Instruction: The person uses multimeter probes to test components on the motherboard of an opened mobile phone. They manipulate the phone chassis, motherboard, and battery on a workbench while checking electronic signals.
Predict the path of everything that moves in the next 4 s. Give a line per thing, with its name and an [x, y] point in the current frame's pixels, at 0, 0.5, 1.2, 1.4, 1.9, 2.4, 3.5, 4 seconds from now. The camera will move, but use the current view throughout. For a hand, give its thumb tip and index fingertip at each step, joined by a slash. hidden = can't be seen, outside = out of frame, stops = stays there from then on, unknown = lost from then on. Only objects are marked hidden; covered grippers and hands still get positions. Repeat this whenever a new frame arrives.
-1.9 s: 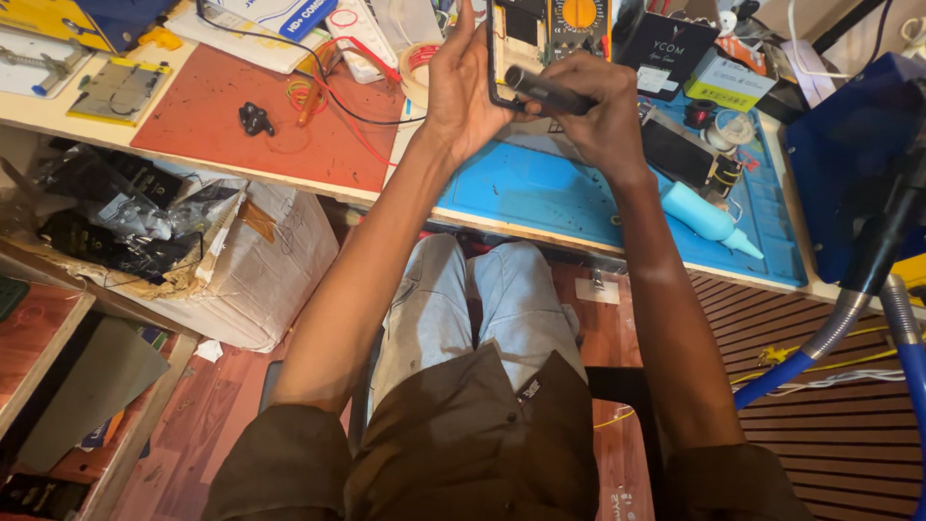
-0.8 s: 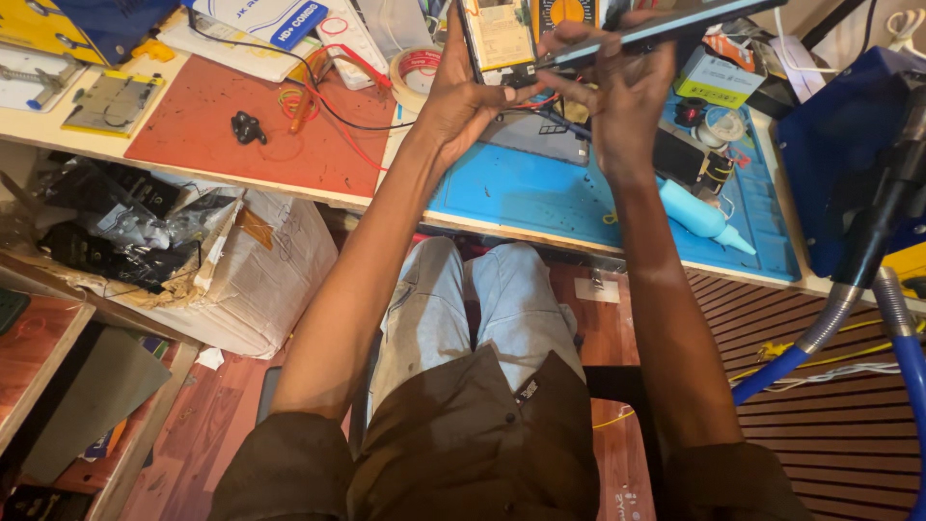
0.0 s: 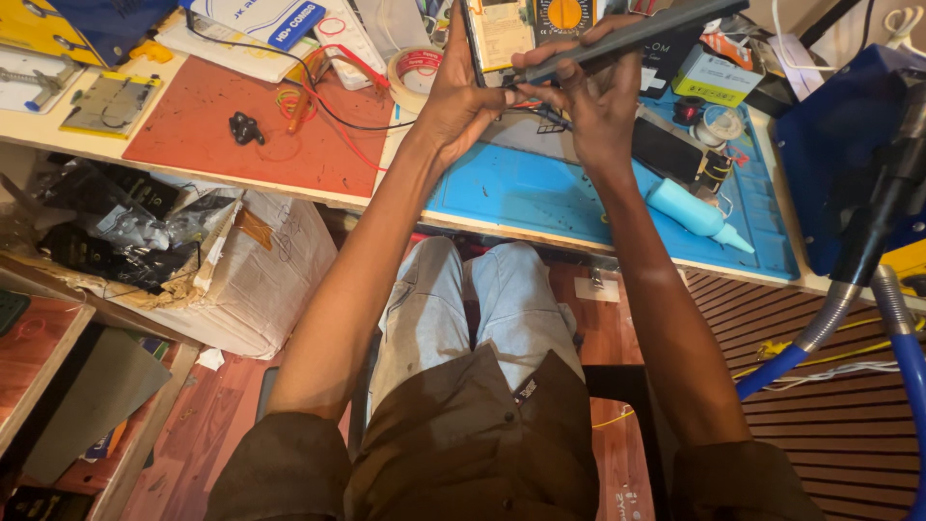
opened mobile phone: [501, 32] [506, 35] [503, 37] [507, 36] [486, 33] [452, 32] [458, 32] [498, 31]
dark gray pen-shaped electric screwdriver: [634, 38] [624, 50] [627, 48] [631, 47] [637, 29] [562, 85] [548, 111] [614, 30]
left hand: [510, 105]/outside [513, 114]/outside [513, 111]/outside [514, 109]/outside [496, 82]/outside [463, 43]/[435, 0] [392, 12]/outside [446, 13]/outside
right hand: [564, 60]/[587, 36] [544, 73]/[575, 55] [546, 73]/[577, 56] [546, 72]/[580, 53] [603, 44]/[620, 18] [564, 114]/[572, 104] [549, 134]/[563, 123] [566, 62]/[565, 63]

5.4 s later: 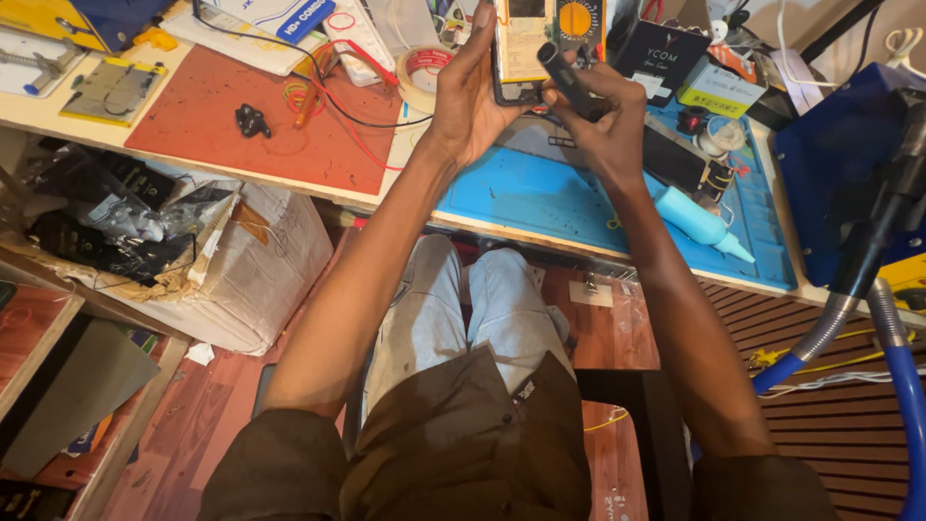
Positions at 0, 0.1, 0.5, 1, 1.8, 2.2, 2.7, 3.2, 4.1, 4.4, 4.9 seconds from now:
opened mobile phone: [524, 41] [525, 40] [528, 45] [519, 45] [517, 43] [515, 43] [517, 46] [516, 47] [522, 53] [524, 51] [489, 57]
dark gray pen-shaped electric screwdriver: [569, 82] [557, 91] [600, 60] [602, 78] [669, 63] [669, 62] [668, 63] [665, 65] [653, 76] [658, 71] [638, 67]
left hand: [481, 21]/outside [486, 25]/outside [516, 53]/outside [530, 112]/outside [536, 111]/outside [535, 110]/outside [535, 110]/outside [533, 112]/outside [518, 69]/outside [514, 55]/outside [490, 45]/[455, 8]
right hand: [547, 99]/[551, 84] [546, 102]/[552, 81] [548, 105]/[556, 99] [582, 89]/[582, 53] [599, 68]/[619, 54] [592, 73]/[614, 55] [593, 76]/[615, 58] [592, 77]/[615, 59] [578, 85]/[603, 72] [577, 83]/[602, 73] [630, 128]/[645, 100]

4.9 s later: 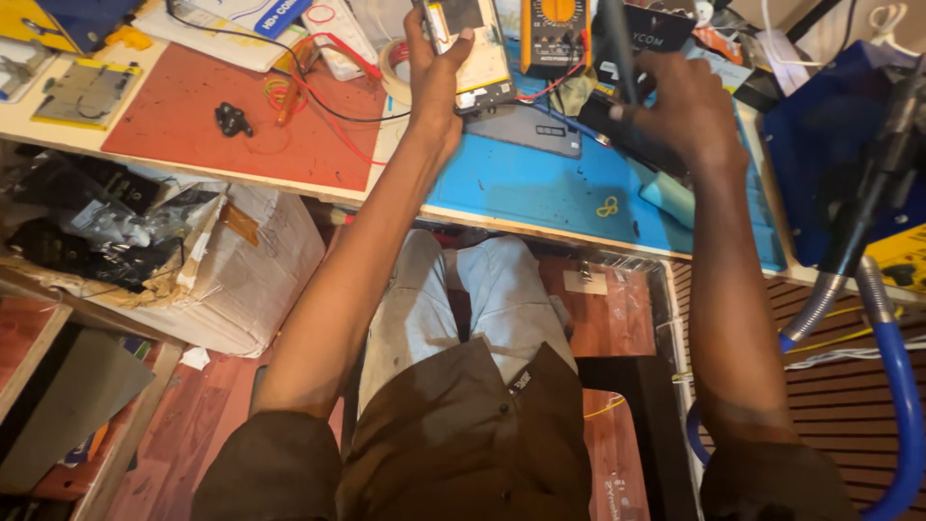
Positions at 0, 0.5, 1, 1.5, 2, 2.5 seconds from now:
opened mobile phone: [472, 46] [475, 53] [496, 54] [509, 57] [540, 87] [512, 112]
dark gray pen-shaped electric screwdriver: [619, 51] [565, 114] [560, 117] [590, 146] stops
left hand: [472, 33]/outside [500, 37]/[471, 12] [515, 63]/[494, 9] [517, 69]/outside [527, 92]/[553, 58] [516, 92]/[540, 94]
right hand: [615, 115]/[630, 86] [571, 122]/[573, 107] [563, 146]/[549, 121] [586, 39]/[592, 28] [612, 16]/outside [586, 57]/[604, 37]

